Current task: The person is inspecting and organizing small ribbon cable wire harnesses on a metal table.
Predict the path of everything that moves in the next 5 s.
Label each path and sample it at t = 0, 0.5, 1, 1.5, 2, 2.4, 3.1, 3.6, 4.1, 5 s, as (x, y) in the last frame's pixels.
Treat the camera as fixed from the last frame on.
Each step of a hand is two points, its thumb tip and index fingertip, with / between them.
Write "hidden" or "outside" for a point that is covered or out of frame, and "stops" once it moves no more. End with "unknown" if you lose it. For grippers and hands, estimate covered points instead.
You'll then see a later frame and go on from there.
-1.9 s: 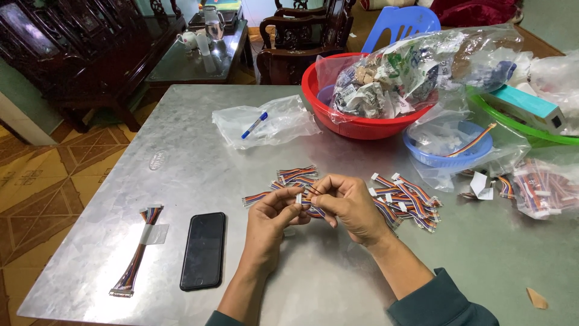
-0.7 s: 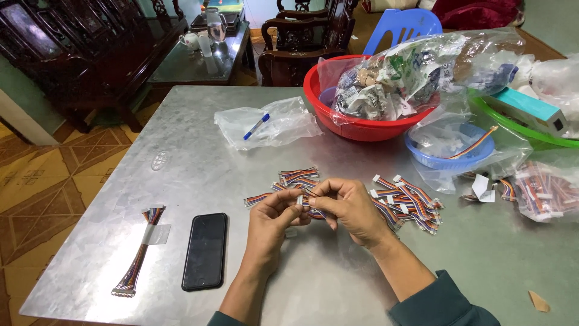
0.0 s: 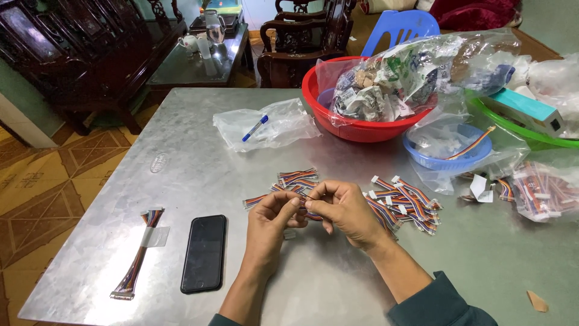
right hand: (305, 203)/(307, 206) (307, 201)/(311, 203) (314, 201)/(320, 204) (311, 200)/(320, 205) (311, 200)/(320, 204) (309, 201)/(316, 207) (307, 200)/(310, 202) (305, 200)/(309, 205) (314, 198)/(319, 204) (312, 199)/(319, 204)

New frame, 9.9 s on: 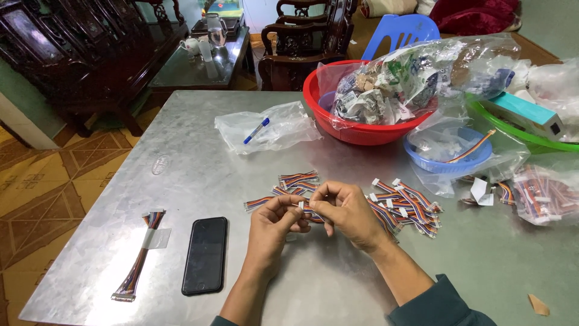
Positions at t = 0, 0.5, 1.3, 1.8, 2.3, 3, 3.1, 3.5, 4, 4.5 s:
multicolored ribbon wire harness with white connector: (311, 212) (311, 212) (379, 223) (384, 218) stops
multicolored ribbon wire harness: hidden hidden (316, 214) (320, 223) (316, 222) (290, 197) (292, 198) (312, 196) stops
left hand: (301, 208)/(304, 202) (300, 208)/(302, 199) (309, 219)/(312, 202) (333, 230)/(326, 228) (310, 209)/(310, 206) (262, 202)/(270, 193) (272, 199)/(276, 193) (313, 210)/(316, 212) (311, 211)/(314, 213) (313, 211)/(315, 218)
right hand: (309, 202)/(312, 209) (308, 206)/(313, 213) (362, 210)/(363, 212) unknown

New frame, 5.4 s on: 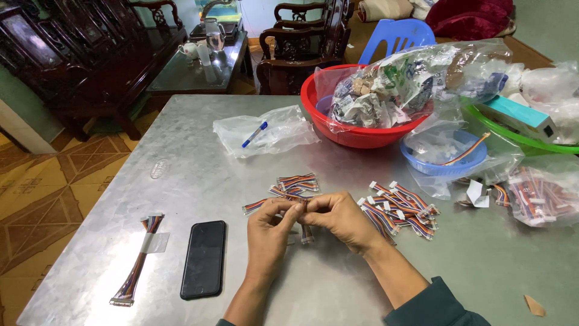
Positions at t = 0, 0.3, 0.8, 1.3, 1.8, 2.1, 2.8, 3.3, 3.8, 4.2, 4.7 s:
multicolored ribbon wire harness: (306, 223) (312, 203) (310, 206) (314, 204) (296, 192) (300, 192) (301, 193) (326, 192) (324, 193) (324, 194) (316, 201)
small white connector housing: hidden hidden hidden hidden hidden hidden hidden (292, 232) (295, 212) (294, 204) (291, 200)
left hand: (301, 206)/(303, 209) (302, 207)/(306, 205) (316, 215)/(313, 227) (316, 218)/(315, 227) (300, 207)/(301, 211) (301, 209)/(299, 206) (300, 207)/(300, 210) (297, 235)/(292, 227) (298, 213)/(297, 211) (296, 204)/(298, 199) (290, 200)/(292, 189)
right hand: (296, 216)/(305, 222) (304, 201)/(314, 211) (306, 195)/(316, 206) (312, 191)/(318, 194) (300, 206)/(299, 201) (301, 204)/(303, 202) (306, 201)/(306, 198) (318, 186)/(318, 183) (316, 194)/(318, 191) (313, 196)/(314, 197) (303, 211)/(307, 206)

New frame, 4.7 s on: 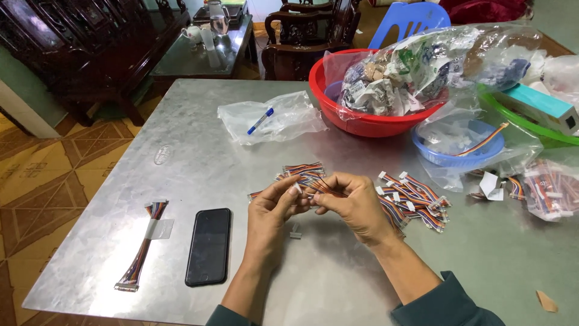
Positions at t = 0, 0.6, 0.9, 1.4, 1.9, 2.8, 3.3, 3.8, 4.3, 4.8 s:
left hand: (296, 188)/(299, 177) (299, 192)/(302, 175) (301, 194)/(304, 176) stops

